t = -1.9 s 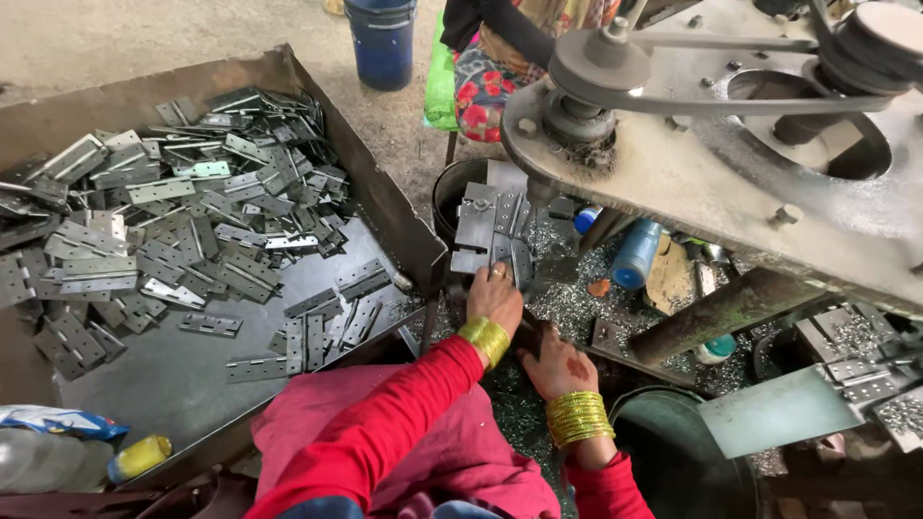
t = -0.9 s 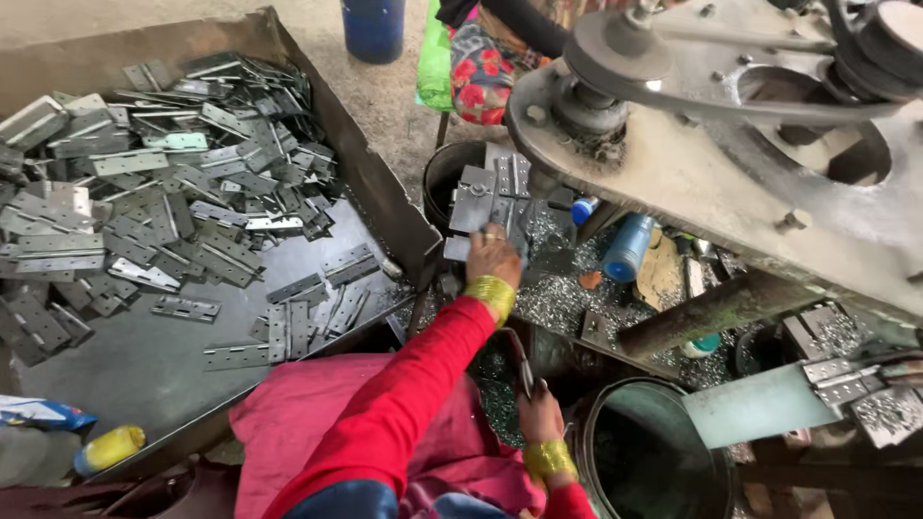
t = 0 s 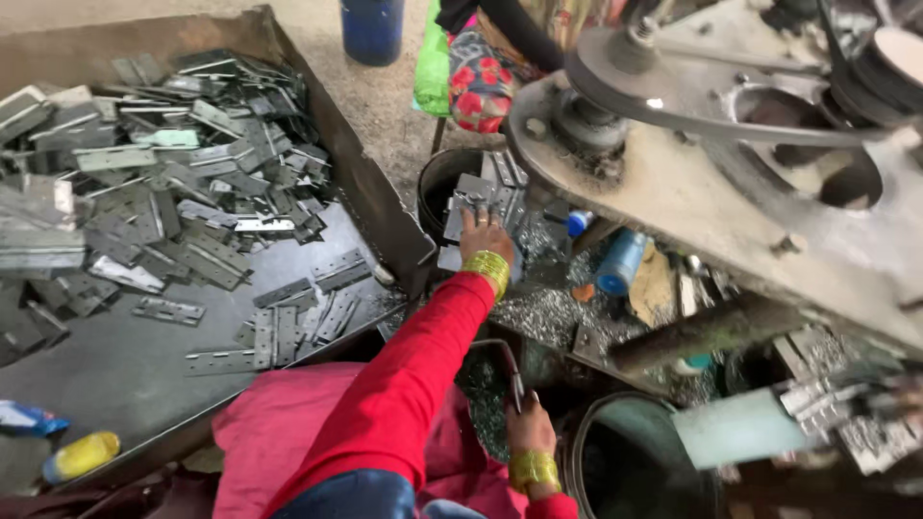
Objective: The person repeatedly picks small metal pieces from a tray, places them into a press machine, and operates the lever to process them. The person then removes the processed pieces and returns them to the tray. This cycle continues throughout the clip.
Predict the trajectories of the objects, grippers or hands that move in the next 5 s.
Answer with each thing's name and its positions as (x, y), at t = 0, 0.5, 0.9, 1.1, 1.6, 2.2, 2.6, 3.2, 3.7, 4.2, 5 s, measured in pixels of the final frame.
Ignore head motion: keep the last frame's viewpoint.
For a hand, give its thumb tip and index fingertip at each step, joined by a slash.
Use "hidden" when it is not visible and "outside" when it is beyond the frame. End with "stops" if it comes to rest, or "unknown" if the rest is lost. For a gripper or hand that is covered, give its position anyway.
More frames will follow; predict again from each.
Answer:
curved metal press lever: (512, 371) (518, 336) (525, 338) (518, 323) (526, 343) (515, 363) (522, 356) (519, 317) (518, 314) (533, 308) (525, 325)
stack of steel hinges: (503, 213) (504, 284) (507, 256) (498, 262) (492, 237) (498, 223) (500, 212) (487, 197) stops
stack of steel hinges: (332, 316) (332, 316) (332, 316) (332, 316) (332, 316) (332, 316) (332, 316) (337, 314) (341, 299) (407, 332) (504, 249)
left hand: (506, 232)/(500, 216) (503, 291)/(516, 278) (513, 268)/(507, 264) (495, 280)/(489, 279) (502, 267)/(498, 269) (506, 248)/(500, 248) (507, 245)/(499, 241) (353, 316)/(352, 304) (358, 296)/(361, 285) (412, 333)/(416, 312) (508, 270)/(500, 272)
right hand: (508, 398)/(527, 394) (529, 368)/(536, 366) (525, 371)/(538, 360) (517, 356)/(539, 352) (529, 377)/(543, 376) (515, 390)/(536, 389) (524, 387)/(536, 392) (533, 354)/(551, 353) (531, 355)/(554, 348) (432, 355)/(435, 334) (542, 355)/(546, 357)

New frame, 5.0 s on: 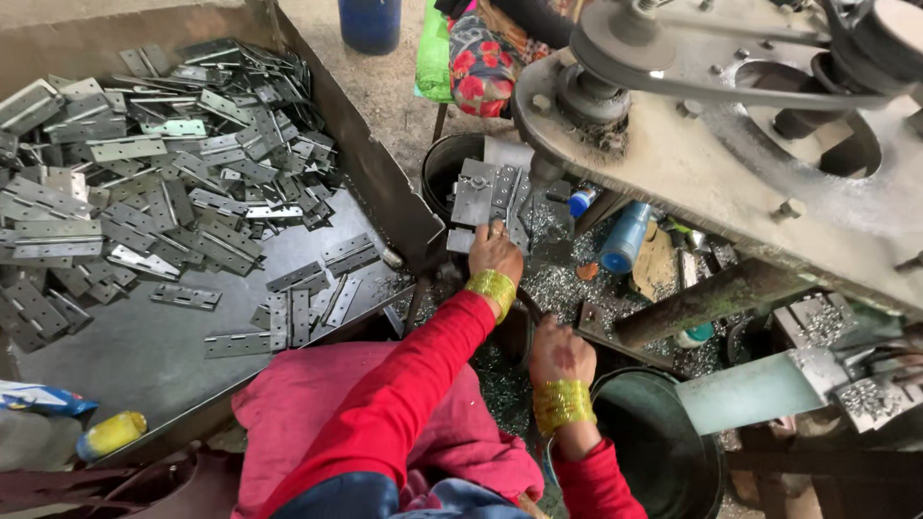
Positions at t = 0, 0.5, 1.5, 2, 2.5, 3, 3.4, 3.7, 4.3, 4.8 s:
curved metal press lever: (531, 308) (534, 324) (522, 351) (532, 309) (526, 313) (524, 348) (521, 343) (529, 336) (526, 338) (528, 296)
stack of steel hinges: (509, 234) (510, 228) (508, 198) (505, 254) (504, 247) (500, 227) (502, 222) (508, 200) (505, 198) (508, 177)
stack of steel hinges: (288, 319) (288, 319) (288, 319) (288, 319) (288, 319) (288, 319) (288, 319) (288, 319) (288, 319) (270, 315)
left hand: (513, 256)/(504, 258) (512, 248)/(504, 251) (513, 222)/(506, 211) (509, 279)/(518, 267) (501, 270)/(495, 262) (502, 256)/(497, 253) (511, 245)/(508, 238) (511, 232)/(505, 232) (516, 219)/(510, 217) (294, 300)/(276, 286)
right hand: (549, 337)/(553, 340) (536, 350)/(554, 355) (524, 374)/(535, 378) (542, 313)/(572, 297) (521, 333)/(544, 325) (519, 376)/(536, 374) (522, 373)/(534, 379) (528, 364)/(551, 371) (524, 375)/(535, 381) (538, 329)/(562, 319)

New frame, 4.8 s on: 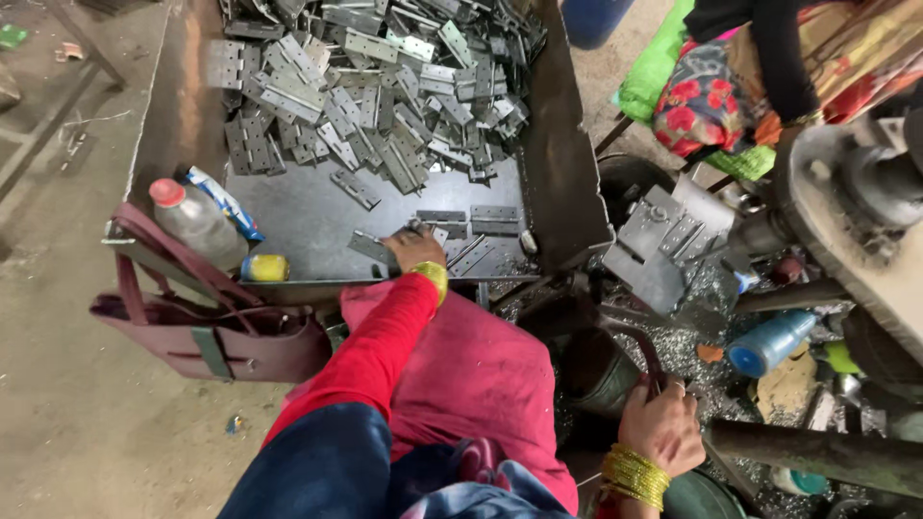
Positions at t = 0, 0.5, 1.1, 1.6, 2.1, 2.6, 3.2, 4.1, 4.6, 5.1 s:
curved metal press lever: (646, 347) (639, 360) (632, 364) (626, 364) (629, 362) (612, 381) (611, 381) (643, 366) (643, 359) (628, 372)
stack of steel hinges: (410, 242) (578, 265) (658, 282) (658, 281) (661, 273) (666, 269) (676, 247) (659, 291) (676, 279) (669, 275)
left hand: (429, 238)/(420, 219) (561, 274)/(562, 258) (641, 318)/(629, 317) (636, 309)/(627, 301) (649, 297)/(642, 277) (646, 303)/(637, 294) (649, 276)/(638, 269) (627, 309)/(640, 294) (664, 303)/(675, 285) (649, 299)/(638, 298)
right hand: (642, 384)/(670, 388) (617, 391)/(649, 397) (618, 379)/(645, 382) (612, 385)/(635, 398) (616, 381)/(643, 383) (600, 403)/(615, 411) (596, 403)/(611, 419) (653, 384)/(691, 384) (653, 369)/(683, 375) (617, 393)/(637, 402)

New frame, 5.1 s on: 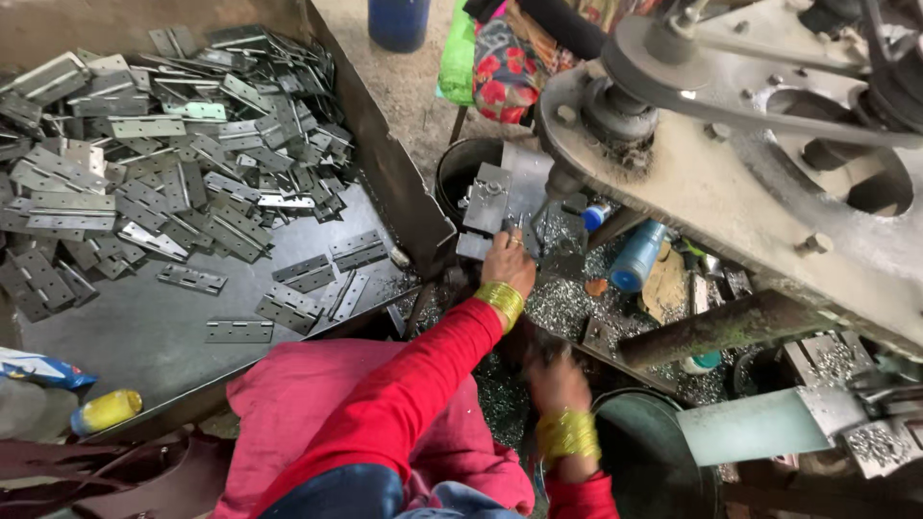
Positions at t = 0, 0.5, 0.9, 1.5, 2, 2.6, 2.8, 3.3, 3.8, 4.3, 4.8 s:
curved metal press lever: (535, 334) (530, 353) (539, 344) (529, 354) (533, 304) (535, 299) (531, 296) (532, 298) (534, 310) (524, 351) (524, 350)
stack of steel hinges: (519, 238) (517, 226) (519, 213) (521, 202) stops
stack of steel hinges: (358, 251) (358, 251) (358, 251) (358, 251) (358, 251) (357, 244) (347, 246) (456, 217) (511, 249) (511, 241) (515, 233)
left hand: (523, 263)/(515, 265) (524, 263)/(515, 259) (521, 242)/(518, 240) (530, 229)/(522, 220) (334, 289)/(329, 279) (358, 248)/(356, 248) (347, 236)/(336, 237) (453, 249)/(459, 240) (513, 288)/(513, 271) (513, 266)/(504, 261) (521, 265)/(511, 259)
right hand: (532, 358)/(553, 357) (530, 380)/(545, 380) (534, 368)/(551, 375) (523, 390)/(535, 391) (574, 299)/(592, 294) (563, 290)/(585, 290) (554, 291)/(573, 285) (544, 303)/(566, 303) (542, 315)/(561, 313) (515, 380)/(533, 380) (519, 381)/(528, 378)

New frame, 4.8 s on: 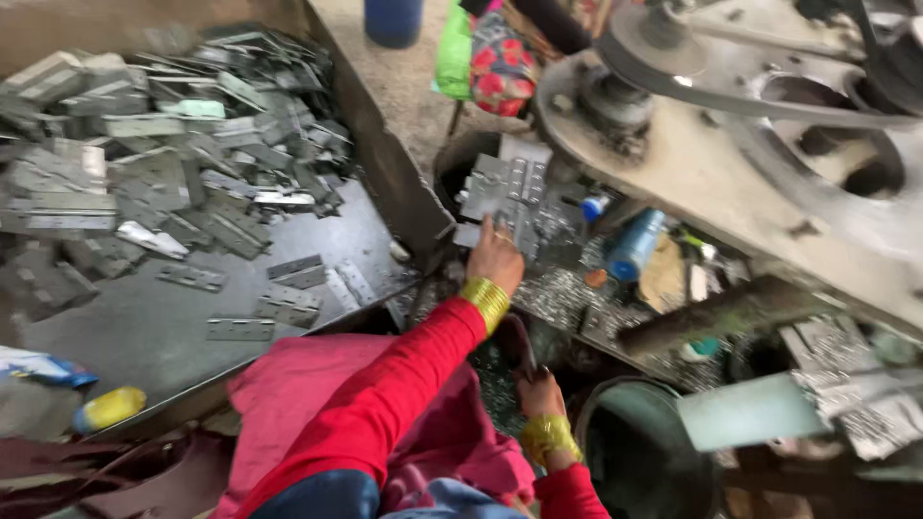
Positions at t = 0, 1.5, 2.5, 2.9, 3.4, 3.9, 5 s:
curved metal press lever: (524, 343) (528, 343) (534, 315) (526, 346) (525, 348) (527, 345) (539, 338)
stack of steel hinges: (512, 226) (520, 189) (518, 235) (518, 224) (513, 216) (510, 200) (493, 202)
left hand: (519, 258)/(509, 252) (519, 222)/(515, 206) (521, 262)/(515, 258) (525, 252)/(516, 251) (525, 248)/(518, 241) (518, 235)/(513, 217) (514, 242)/(513, 226)
right hand: (519, 373)/(528, 371) (530, 369)/(546, 374) (521, 344)/(557, 326) (526, 377)/(541, 372) (524, 373)/(539, 377) (527, 374)/(544, 387) (536, 368)/(554, 382)

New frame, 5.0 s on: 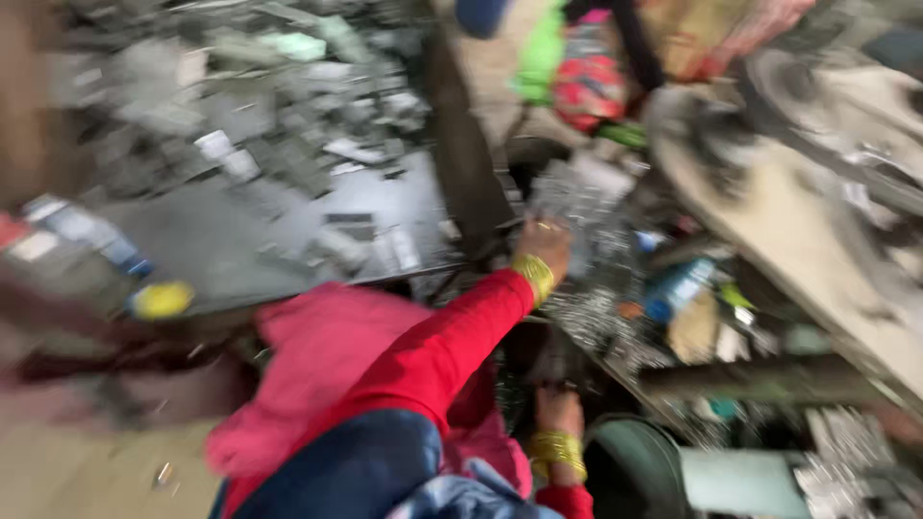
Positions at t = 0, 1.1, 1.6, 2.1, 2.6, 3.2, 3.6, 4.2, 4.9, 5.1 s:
curved metal press lever: (551, 353) (566, 303) (561, 327) (544, 352) (554, 348) (536, 364) (565, 331) (567, 329) (557, 337) (538, 359)
stack of steel hinges: (574, 209) (627, 193) (627, 193) (627, 193) (627, 193) (627, 193) hidden hidden hidden hidden
stack of steel hinges: (336, 251) (436, 250) (569, 250) (568, 241) (576, 221) (585, 207) (570, 250) (569, 255) (574, 231) (574, 231)
left hand: (560, 254)/(562, 238) (437, 255)/(431, 238) (562, 274)/(551, 275) (561, 266)/(555, 263) (562, 253)/(557, 246) (576, 234)/(571, 215) (543, 274)/(553, 256) (558, 279)/(553, 270) (564, 264)/(558, 254) (571, 252)/(569, 233)
right hand: (542, 382)/(555, 400) (576, 321)/(587, 323) (551, 345)/(575, 345) (542, 375)/(558, 380) (548, 370)/(566, 377) (534, 386)/(545, 395) (579, 348)/(620, 348) (561, 337)/(592, 337) (552, 369)/(565, 377) (530, 387)/(540, 390)

